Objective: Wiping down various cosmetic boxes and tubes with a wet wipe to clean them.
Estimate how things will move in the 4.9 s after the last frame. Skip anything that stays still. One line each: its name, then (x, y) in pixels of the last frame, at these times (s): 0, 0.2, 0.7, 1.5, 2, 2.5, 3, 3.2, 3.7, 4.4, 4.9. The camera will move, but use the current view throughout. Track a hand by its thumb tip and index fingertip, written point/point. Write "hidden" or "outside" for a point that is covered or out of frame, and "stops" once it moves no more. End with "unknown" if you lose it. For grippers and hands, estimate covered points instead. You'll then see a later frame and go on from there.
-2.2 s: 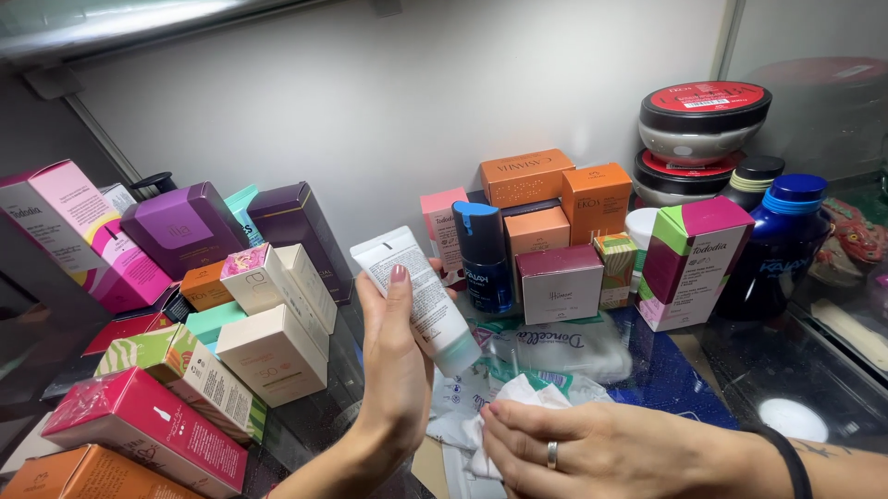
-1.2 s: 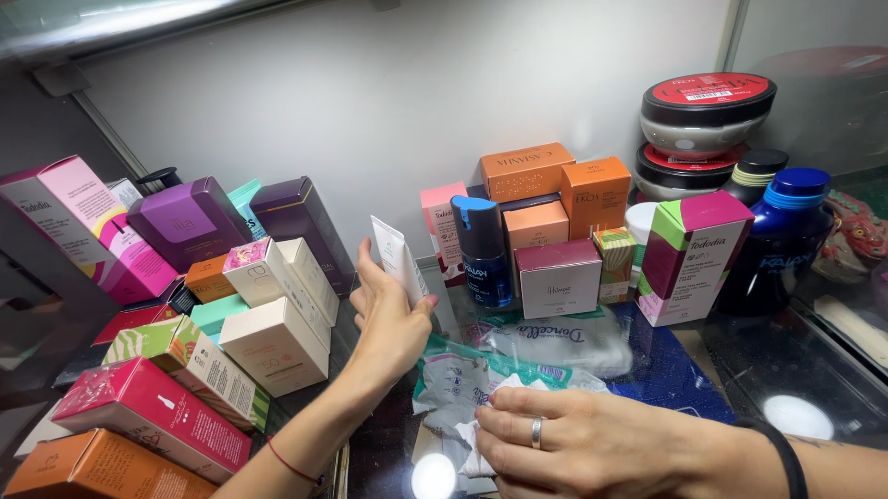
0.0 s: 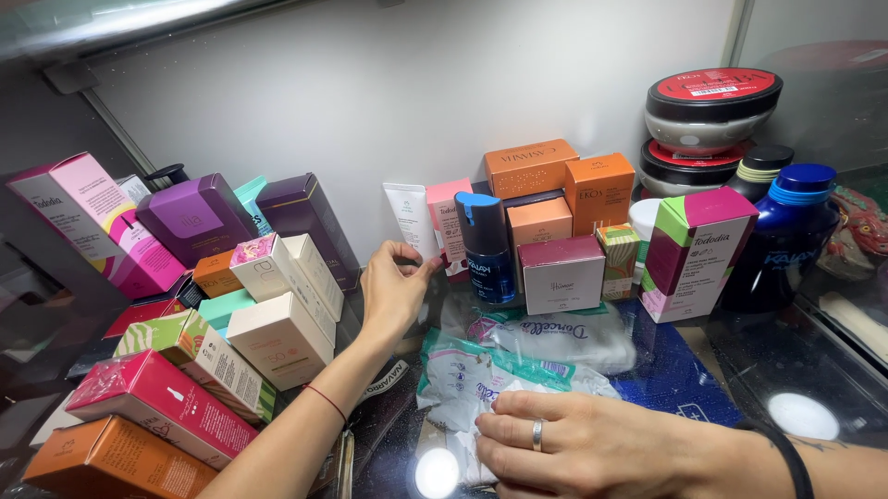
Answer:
cream sunscreen box: (282, 341) (282, 341) (282, 341) (375, 349) (533, 315) (578, 334) (574, 328) (569, 328) (557, 320) (538, 320) (563, 322)
left hand: (437, 259)/(417, 261) (436, 261)/(422, 264) (396, 266)/(374, 256) (377, 363)/(371, 300) (535, 340)/(529, 255) (555, 355)/(573, 291) (545, 321)/(559, 325) (522, 320)/(547, 316) (544, 347)/(542, 361) (578, 373)/(581, 383) (559, 340)/(563, 326)
right hand: (496, 483)/(480, 456) (496, 484)/(481, 457) (500, 484)/(485, 457) (492, 465)/(490, 450) (507, 403)/(569, 408) (600, 354)/(584, 318) (608, 366)/(631, 387) (578, 420)/(616, 405) (585, 379)/(574, 359) (586, 378)/(600, 361) (611, 372)/(602, 351)

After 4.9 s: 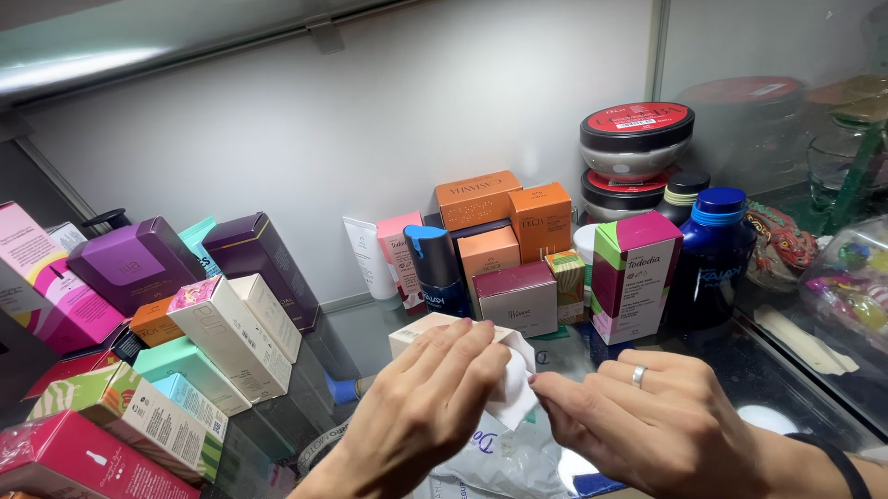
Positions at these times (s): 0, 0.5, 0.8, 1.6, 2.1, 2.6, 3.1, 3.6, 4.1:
cream sunscreen box: (458, 355) (450, 333) (446, 334) (411, 343) stops
white sunscreen stick: (511, 371) (524, 389) (533, 400) (522, 360) (505, 376) (511, 369) (488, 343) (501, 337) (495, 359)
left hand: (493, 370)/(500, 355) (528, 418)/(515, 421) (519, 412)/(518, 422) (444, 331)/(463, 305) (519, 435)/(494, 302) (494, 346)/(542, 342) (432, 304)/(518, 313) (419, 312)/(515, 301) (485, 348)/(513, 306)
right hand: (546, 399)/(537, 379) (531, 406)/(530, 379) (541, 426)/(532, 394) (548, 386)/(549, 343) (552, 400)/(534, 359) (574, 346)/(548, 342) (529, 434)/(472, 398) (526, 441)/(463, 411) (562, 360)/(495, 331)

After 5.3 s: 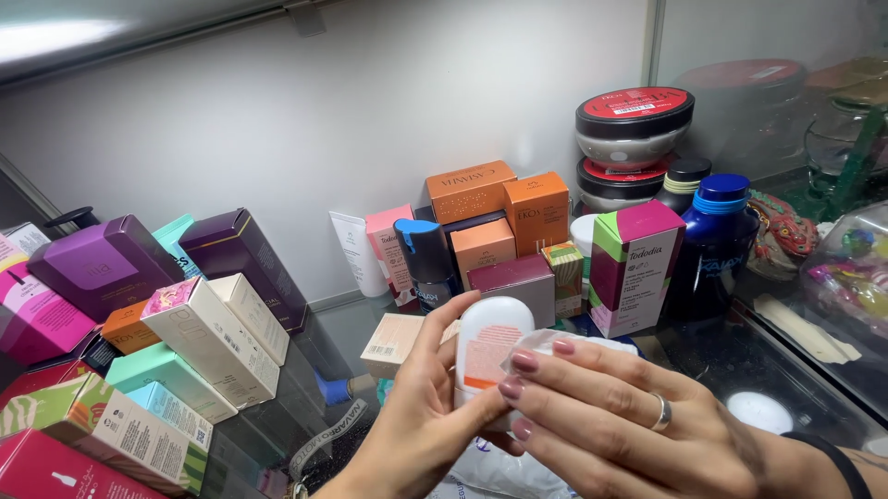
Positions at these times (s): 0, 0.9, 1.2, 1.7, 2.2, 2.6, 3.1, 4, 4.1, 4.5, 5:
cream sunscreen box: (402, 342) (402, 342) (402, 342) (402, 342) (441, 360) (446, 383) (434, 370) (458, 382) (456, 390) (451, 397) (467, 395)
white sunscreen stick: (493, 358) (488, 357) (503, 388) (508, 355) (525, 336) (525, 357) (503, 371) (478, 378) (478, 385) hidden hidden
white wet wipe: (541, 353) (628, 363) (584, 399) hidden hidden hidden (597, 382) hidden hidden hidden hidden
left hand: (513, 382)/(486, 298) (494, 376)/(449, 274) (476, 357)/(489, 296) (436, 352)/(451, 276) (465, 416)/(462, 337) (471, 416)/(477, 363) (471, 422)/(484, 328) (500, 431)/(495, 321) (499, 436)/(496, 356) (507, 434)/(492, 360) (500, 428)/(493, 371)
right hand: (544, 454)/(518, 429) (544, 412)/(552, 334) (533, 416)/(491, 372) (561, 369)/(535, 331) (540, 364)/(538, 317) (541, 365)/(518, 342) (570, 382)/(517, 358) (527, 413)/(517, 384) (518, 431)/(503, 397) (509, 448)/(494, 388) (544, 392)/(531, 370)

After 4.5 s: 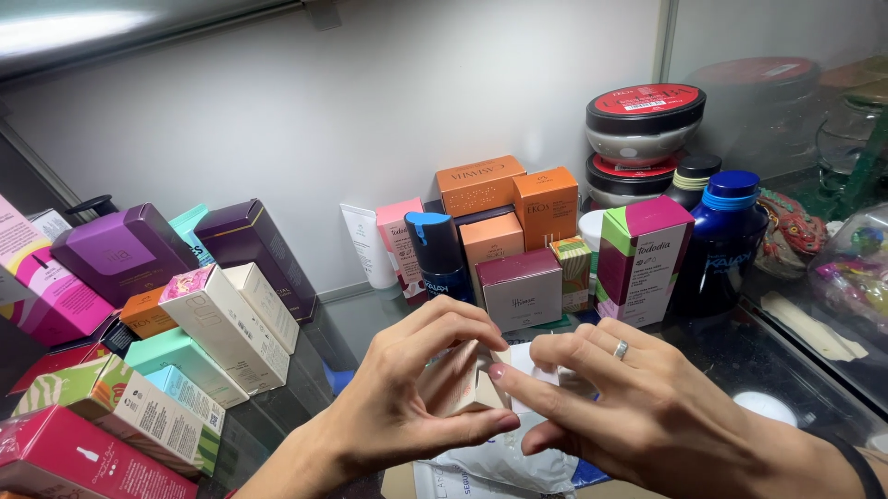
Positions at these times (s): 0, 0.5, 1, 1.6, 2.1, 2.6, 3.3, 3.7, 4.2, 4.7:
cream sunscreen box: (465, 380) (482, 376) (474, 388) (480, 392) (477, 384) (480, 380) (475, 367) (482, 338) (478, 365) (464, 361)
white wet wipe: hidden hidden hidden hidden hidden hidden (511, 373) (520, 341) (487, 387) (500, 397)
left hand: (517, 420)/(503, 347) (510, 413)/(504, 358) (515, 447)/(494, 343) (522, 449)/(508, 332) (520, 437)/(494, 330) (516, 409)/(500, 343) (494, 369)/(448, 290) (465, 323)/(458, 296) (425, 294)/(484, 310) (435, 295)/(467, 295)
right hand: (518, 434)/(505, 375) (554, 379)/(542, 357) (559, 394)/(517, 369) (562, 388)/(518, 387) (566, 401)/(508, 374) (569, 362)/(535, 336) (557, 414)/(528, 387) (532, 429)/(485, 402) (528, 466)/(461, 450) (523, 482)/(469, 462)

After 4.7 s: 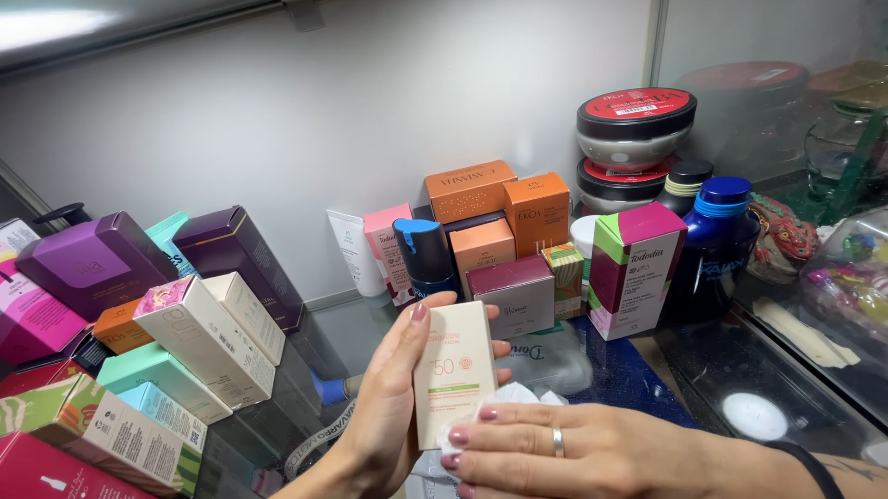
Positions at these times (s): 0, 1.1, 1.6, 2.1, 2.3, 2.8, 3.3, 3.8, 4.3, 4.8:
cream sunscreen box: (455, 374) (355, 300) (352, 294) (352, 294) (345, 299) stops
red and white Humor box: (53, 471) (53, 471) (53, 471) (53, 471) (53, 471) (53, 471) outside outside (417, 382) (449, 342)
white wet wipe: (493, 413) (545, 436) (542, 439) (535, 435) (536, 436) (552, 431) (548, 435) (545, 434) (542, 438) (489, 460)
left hand: (424, 306)/(458, 304) (327, 273)/(317, 256) (358, 307)/(309, 264) (370, 302)/(303, 266) (342, 276)/(254, 226) (151, 282)/(126, 255) (65, 442)/outside (116, 437)/outside (437, 370)/(389, 281) (447, 340)/(448, 302)
right hand: outside/(461, 483) outside outside outside/(515, 498) outside outside outside outside outside outside

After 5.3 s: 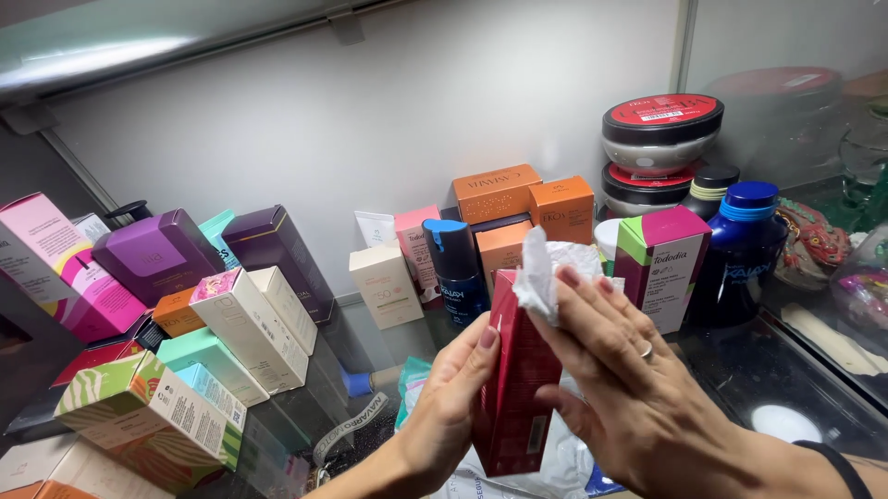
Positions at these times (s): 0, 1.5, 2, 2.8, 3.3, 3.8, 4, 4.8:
red and white Humor box: (518, 374) (503, 365) (495, 330) (506, 363) (506, 387) (484, 374) (468, 346) (411, 326)
white wet wipe: (552, 274) (534, 290) (489, 430) (500, 356) (573, 285) (553, 329) (518, 412) (544, 400)
left hand: (497, 331)/(540, 316) (485, 327)/(510, 280) (484, 316)/(505, 315) (452, 318)/(516, 289) (512, 364)/(529, 301) (473, 332)/(497, 300) (433, 306)/(484, 319) (438, 309)/(405, 274)
right hand: (540, 390)/(541, 316) (536, 386)/(525, 312) (535, 480)/(499, 468) (550, 436)/(500, 397) (609, 357)/(587, 297) (599, 364)/(564, 342) outside/(521, 464) (547, 486)/(507, 450)

